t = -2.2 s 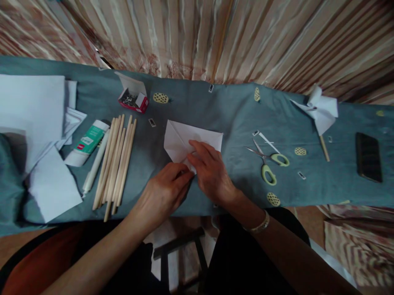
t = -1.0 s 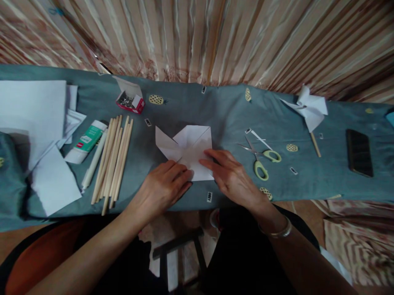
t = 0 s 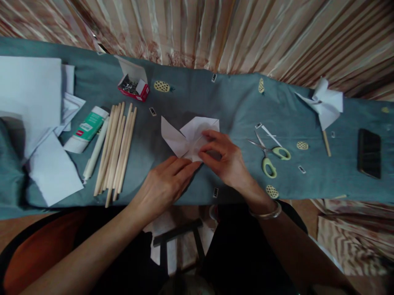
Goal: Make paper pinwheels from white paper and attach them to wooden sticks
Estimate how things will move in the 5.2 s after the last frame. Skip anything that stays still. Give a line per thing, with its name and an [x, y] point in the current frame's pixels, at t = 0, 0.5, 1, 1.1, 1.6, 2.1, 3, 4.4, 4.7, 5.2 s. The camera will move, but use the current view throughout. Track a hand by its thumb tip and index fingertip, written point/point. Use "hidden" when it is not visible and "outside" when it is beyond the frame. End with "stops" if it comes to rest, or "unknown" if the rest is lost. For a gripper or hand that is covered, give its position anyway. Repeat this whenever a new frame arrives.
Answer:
white paper pinwheel: [191, 142] [191, 142] [191, 142] [191, 142] [191, 142] [197, 144] [200, 152] [193, 147] stops
left hand: [193, 176]/[200, 163] [192, 175]/[198, 166] [192, 173]/[198, 166] [192, 173]/[198, 166] [194, 176]/[198, 167] [191, 173]/[196, 167] [193, 181]/[197, 168] [187, 179]/[200, 167] [190, 180]/[199, 172] [190, 178]/[200, 171]
right hand: [200, 153]/[199, 155] [201, 152]/[198, 154] [201, 152]/[193, 150] [201, 152]/[190, 148] [199, 159]/[183, 151] [219, 143]/[206, 124] [229, 161]/[226, 157] [203, 156]/[195, 149] [203, 157]/[196, 156] [202, 161]/[194, 159]

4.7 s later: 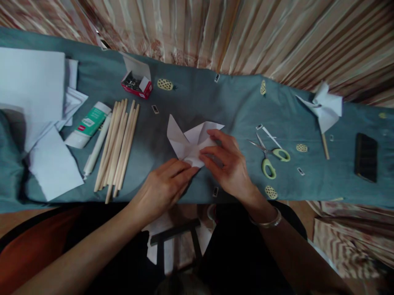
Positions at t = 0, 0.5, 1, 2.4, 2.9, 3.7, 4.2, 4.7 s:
left hand: [191, 179]/[201, 171] [191, 176]/[201, 170] [191, 175]/[202, 170] [199, 171]/[200, 162] [199, 171]/[198, 163] stops
right hand: [205, 156]/[198, 155] [203, 160]/[196, 158] [207, 157]/[192, 153] [205, 156]/[192, 151] [212, 157]/[196, 150] [201, 156]/[187, 150] [200, 158]/[184, 147] [210, 156]/[194, 150]

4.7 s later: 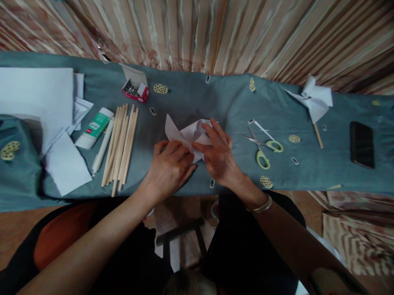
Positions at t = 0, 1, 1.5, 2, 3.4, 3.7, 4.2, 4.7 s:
white paper pinwheel: [191, 138] [188, 139] [192, 142] [199, 136] [170, 121] outside outside outside
left hand: [194, 164]/[193, 159] [193, 164]/[193, 158] [193, 166]/[193, 156] [171, 144]/[136, 108] [164, 124]/[155, 117] outside outside outside
right hand: [204, 151]/[189, 146] [198, 153]/[183, 145] [203, 147]/[212, 120] [218, 137]/[226, 113] [223, 147]/[226, 116] [192, 142]/[188, 139] [123, 81]/[126, 89] [128, 87]/[132, 91]

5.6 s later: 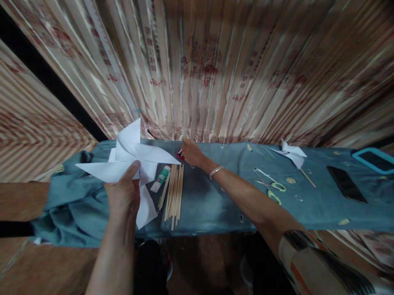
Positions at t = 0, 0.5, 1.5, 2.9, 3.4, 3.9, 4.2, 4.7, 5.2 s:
white paper pinwheel: [132, 157] [133, 157] [201, 161] [210, 162] [209, 163] [230, 177] [230, 179] stops
metal thumbtack: hidden hidden [234, 173] hidden hidden [239, 187] [235, 186] stops
left hand: [143, 163]/[128, 156] [143, 162]/[129, 155] [205, 164]/[197, 162] [212, 164]/[204, 162] [213, 165]/[204, 161] [232, 179]/[225, 177] [234, 185]/[226, 180] stops
right hand: [184, 152]/[182, 152] [184, 149]/[181, 152] [234, 181]/[231, 181] [229, 188]/[227, 187] [231, 192]/[229, 196] [242, 189]/[240, 190] stops

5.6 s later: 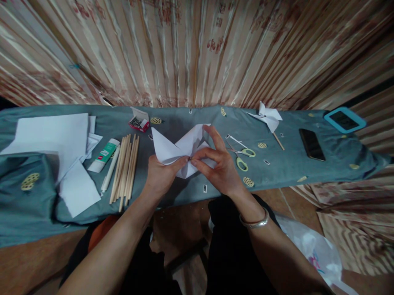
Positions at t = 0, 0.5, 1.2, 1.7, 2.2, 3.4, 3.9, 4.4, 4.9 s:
white paper pinwheel: [185, 152] [186, 152] [188, 152] [186, 152] [191, 160] stops
metal thumbtack: [190, 158] [190, 158] [191, 159] [188, 155] [192, 165] stops
left hand: [188, 158]/[182, 154] [189, 158]/[182, 155] [190, 160]/[184, 155] [188, 155]/[181, 150] [193, 164]/[186, 158] [190, 166]/[185, 162] stops
right hand: [193, 161]/[192, 163] [193, 162]/[193, 163] [194, 160]/[194, 163] [205, 149]/[210, 136] [193, 167]/[192, 159] [192, 168]/[191, 164] [192, 168]/[193, 166] stops

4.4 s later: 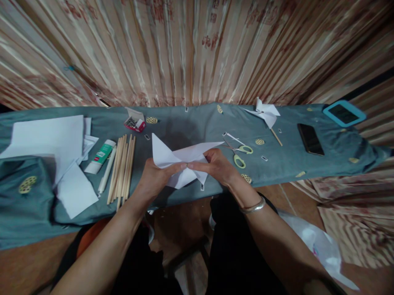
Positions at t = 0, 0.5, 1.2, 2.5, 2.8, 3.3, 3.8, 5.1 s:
white paper pinwheel: [186, 161] [186, 161] [185, 160] [181, 161] [176, 164] [190, 164] [185, 171] [200, 178]
metal thumbtack: [187, 165] [186, 165] [186, 164] [181, 166] [177, 168] [193, 165] [189, 173] hidden
left hand: [187, 165]/[181, 161] [187, 165]/[180, 161] [185, 164]/[179, 160] [182, 167]/[178, 159] [178, 169]/[176, 162] [132, 160]/[131, 162] [132, 159]/[131, 161] [182, 181]/[189, 181]
right hand: [186, 167]/[190, 167] [186, 167]/[188, 167] [185, 166]/[186, 162] [182, 167]/[180, 163] [176, 168]/[176, 164] [193, 166]/[190, 163] [189, 175]/[186, 173] [202, 172]/[200, 170]

